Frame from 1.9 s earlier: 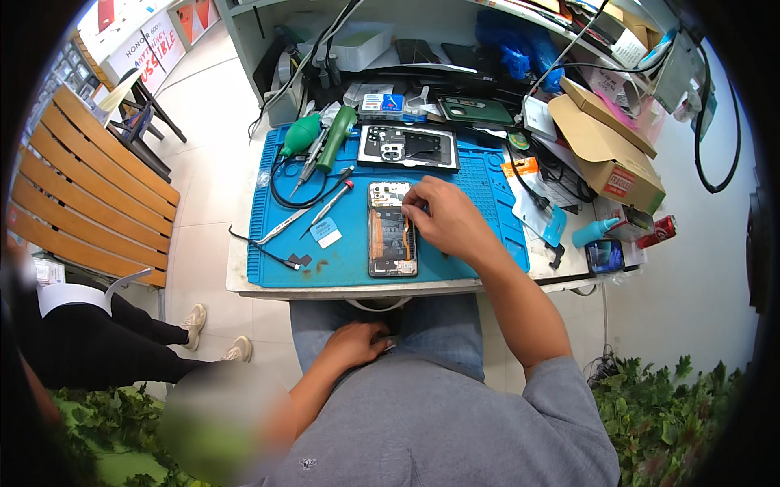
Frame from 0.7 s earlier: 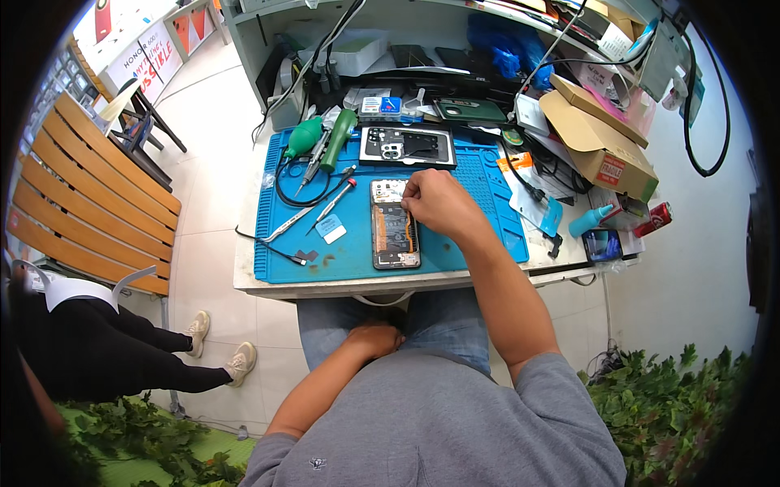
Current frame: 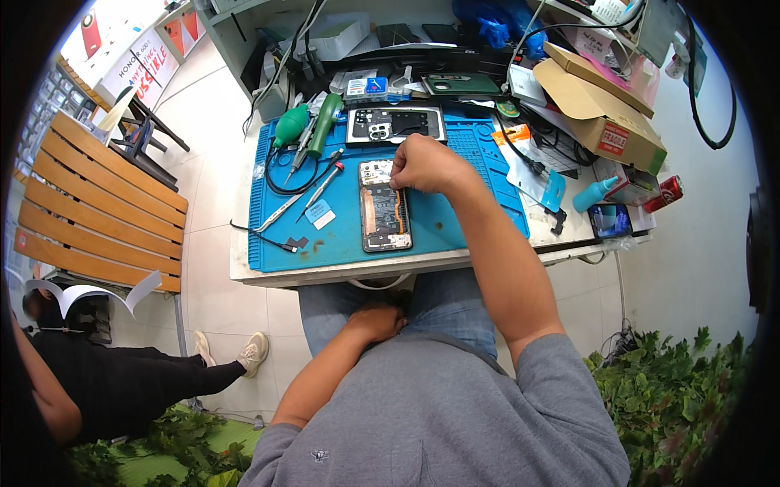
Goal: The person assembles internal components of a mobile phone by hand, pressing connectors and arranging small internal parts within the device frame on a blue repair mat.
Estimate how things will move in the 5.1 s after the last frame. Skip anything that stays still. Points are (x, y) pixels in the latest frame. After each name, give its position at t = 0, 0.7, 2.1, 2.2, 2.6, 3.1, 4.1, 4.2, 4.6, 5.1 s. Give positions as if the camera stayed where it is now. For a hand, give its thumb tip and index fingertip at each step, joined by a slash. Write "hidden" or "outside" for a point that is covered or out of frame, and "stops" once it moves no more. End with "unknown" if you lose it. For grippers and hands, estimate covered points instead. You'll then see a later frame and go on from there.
left hand: (405, 322)/(399, 321) (407, 323)/(399, 321) (379, 195)/(385, 184) (378, 195)/(384, 185) (378, 198)/(382, 187) (371, 192)/(377, 184) (346, 181)/(351, 173) (344, 186)/(349, 178) (346, 194)/(346, 189) (356, 203)/(364, 190)
right hand: (395, 186)/(398, 179) (395, 188)/(401, 185) (402, 226)/(400, 206) (401, 226)/(399, 206) (401, 228)/(398, 207) (402, 226)/(400, 207) (407, 226)/(406, 204) stops

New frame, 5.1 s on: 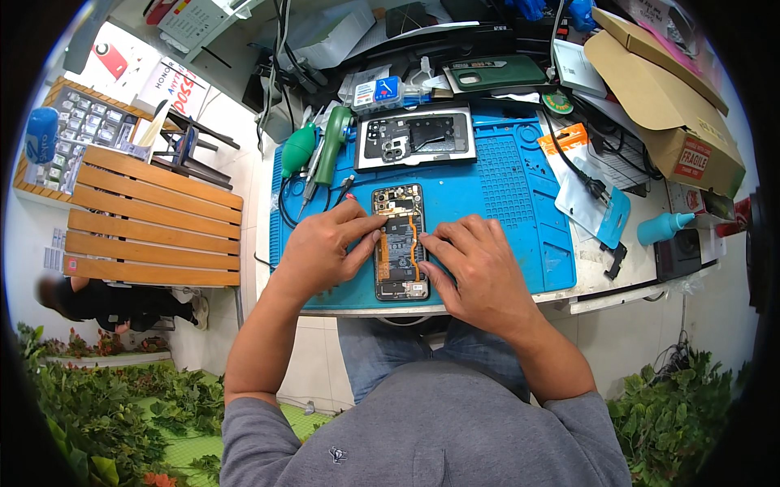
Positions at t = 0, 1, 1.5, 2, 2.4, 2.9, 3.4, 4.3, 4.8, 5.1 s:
left hand: (374, 236)/(382, 221) (391, 282)/(393, 267) (361, 328)/(355, 321) (365, 350)/(361, 345) (441, 333)/(480, 333) (481, 390)/(515, 377) (475, 370)/(485, 358) (344, 356)/(351, 339) (353, 377)/(388, 351) (355, 379)/(382, 355)
right hand: (428, 268)/(429, 239) (436, 258)/(432, 241) outside outside outside/(338, 470) outside outside (490, 365)/(477, 343) (496, 364)/(479, 343) (497, 366)/(478, 345)

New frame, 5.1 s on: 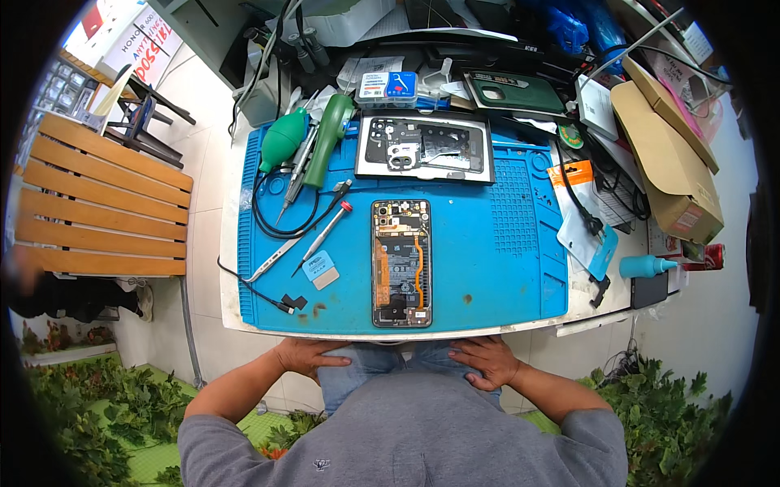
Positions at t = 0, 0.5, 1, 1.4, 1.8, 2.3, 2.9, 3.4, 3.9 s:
left hand: (319, 386)/(350, 364) (317, 385)/(345, 363) (318, 387)/(343, 362) (321, 387)/(341, 360) (318, 385)/(341, 360) (319, 386)/(342, 359) (314, 375)/(324, 347) (318, 371)/(328, 341) (359, 415)/(370, 370)
right hand: (468, 375)/(450, 355) (468, 373)/(452, 355) (468, 371)/(451, 353) (466, 371)/(449, 354) (466, 370)/(449, 354) (466, 370)/(448, 352) (459, 366)/(443, 347) (477, 326)/(476, 308) (448, 359)/(454, 324)

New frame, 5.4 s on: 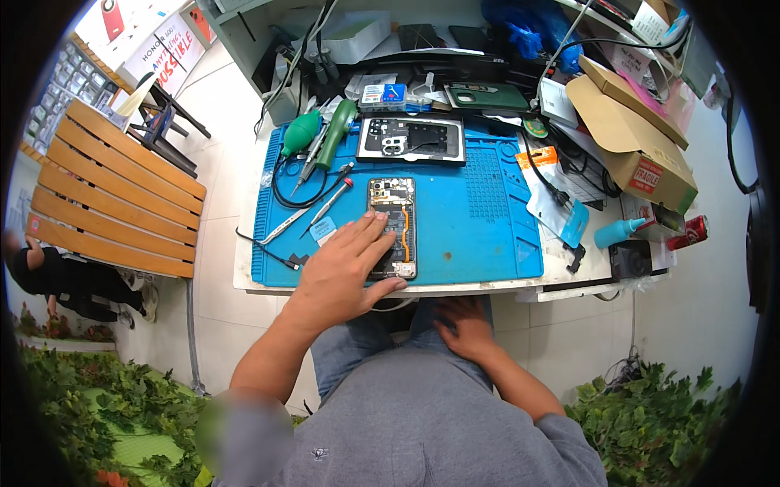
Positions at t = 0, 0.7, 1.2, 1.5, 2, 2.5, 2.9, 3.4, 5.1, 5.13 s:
left hand: (400, 285)/(391, 233) (399, 284)/(391, 236) (385, 283)/(380, 252) (363, 224)/(357, 202) (375, 218)/(375, 204) (374, 218)/(377, 203) (373, 218)/(376, 204) (374, 219)/(377, 205) (318, 372)/(348, 359) (318, 372)/(348, 359)
right hand: (436, 327)/(437, 309) (443, 324)/(442, 309) (428, 307)/(433, 283) (427, 301)/(433, 278) (426, 301)/(432, 280) (426, 302)/(431, 282) (426, 302)/(430, 282) (427, 301)/(431, 282) (465, 373)/(452, 357) (466, 372)/(452, 357)

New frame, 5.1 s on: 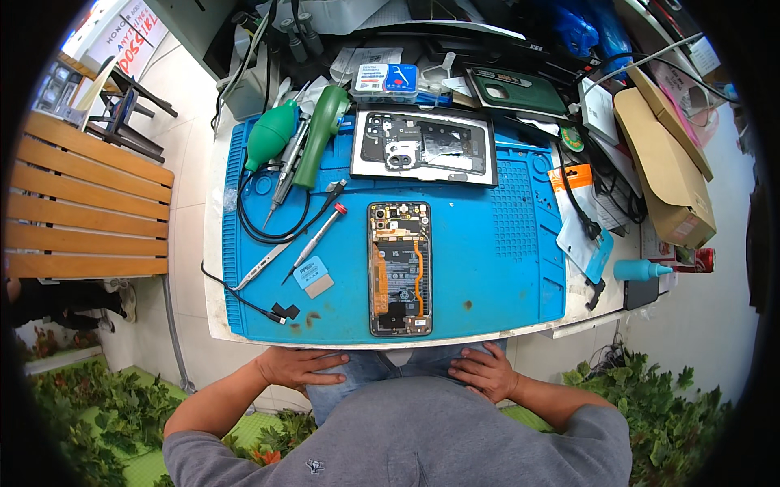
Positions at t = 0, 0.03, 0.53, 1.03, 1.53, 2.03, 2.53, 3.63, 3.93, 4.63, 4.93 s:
left hand: (312, 389)/(344, 380) (312, 389)/(344, 380) (319, 380)/(344, 382) (317, 386)/(343, 380) (317, 383)/(342, 381) (319, 370)/(343, 380) (313, 385)/(342, 380) (372, 407)/(383, 365) (383, 261)/(380, 239) (381, 227)/(381, 213) (381, 228)/(381, 214)
right hand: (465, 386)/(452, 371) (466, 386)/(452, 371) (464, 385)/(450, 371) (464, 384)/(449, 372) (464, 384)/(448, 372) (464, 385)/(448, 372) (464, 386)/(449, 372) (384, 292)/(383, 267) (381, 276)/(381, 251) stops

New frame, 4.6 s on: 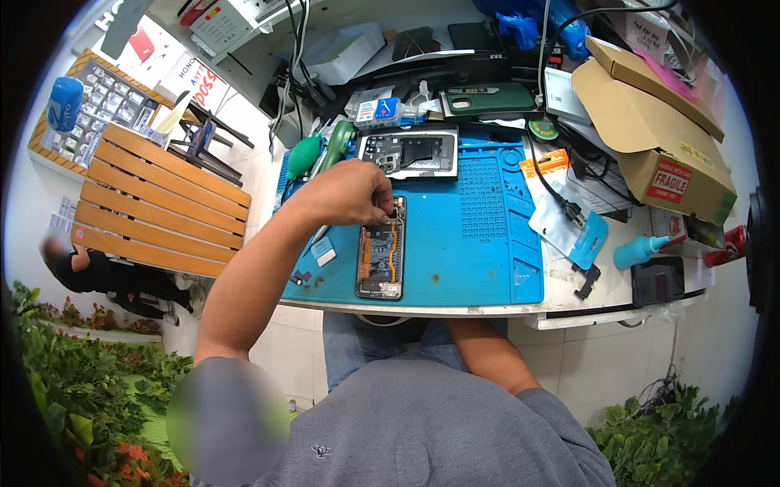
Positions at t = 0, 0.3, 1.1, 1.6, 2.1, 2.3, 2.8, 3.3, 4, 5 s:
left hand: (379, 220)/(381, 210) (379, 221)/(381, 211) (382, 218)/(383, 208) (379, 215)/(381, 206) (380, 220)/(380, 212) (380, 219)/(382, 211) (355, 251)/(355, 245) (335, 407)/(336, 402) stops
right hand: (410, 283)/(413, 262) (410, 284)/(414, 263) (412, 282)/(415, 262) (415, 284)/(417, 264) (415, 283)/(418, 264) (416, 283)/(419, 264) (418, 285)/(420, 266) (424, 296)/(427, 277) (474, 377)/(463, 350) (473, 375)/(462, 350)

